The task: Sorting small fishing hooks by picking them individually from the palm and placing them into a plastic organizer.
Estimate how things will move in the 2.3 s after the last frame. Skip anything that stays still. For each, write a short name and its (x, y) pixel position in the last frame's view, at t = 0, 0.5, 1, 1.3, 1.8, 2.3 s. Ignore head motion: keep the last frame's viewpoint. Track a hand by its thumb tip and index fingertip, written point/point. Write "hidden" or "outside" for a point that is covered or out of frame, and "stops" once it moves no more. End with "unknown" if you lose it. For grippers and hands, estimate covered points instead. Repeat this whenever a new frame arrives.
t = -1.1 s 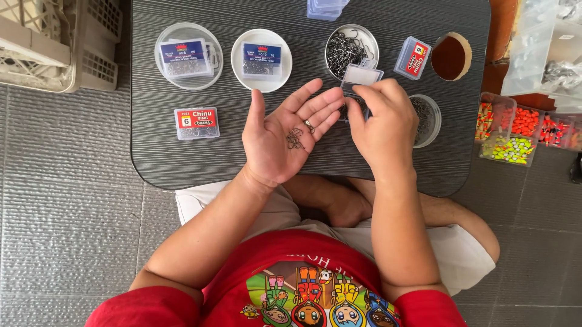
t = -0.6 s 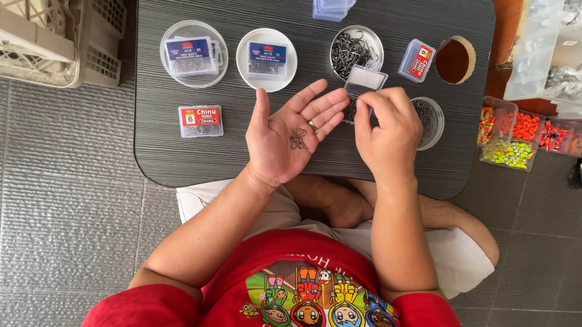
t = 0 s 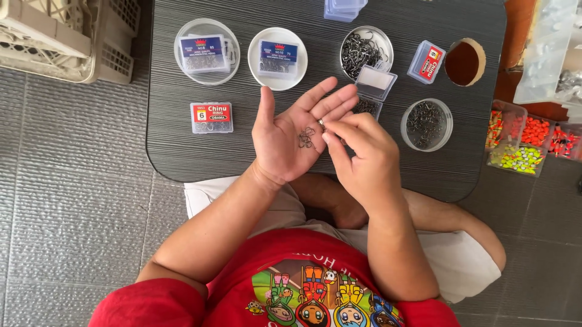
single small fishing hook: hidden (317, 130) (388, 110) (371, 110) hidden hidden
single small fishing hook: hidden hidden hidden hidden (310, 132) (379, 112)
right hand: (326, 131)/(321, 124) (323, 129)/(322, 126) (391, 117)/(405, 101) (367, 118)/(373, 107) (315, 134)/(313, 133) (387, 115)/(383, 112)

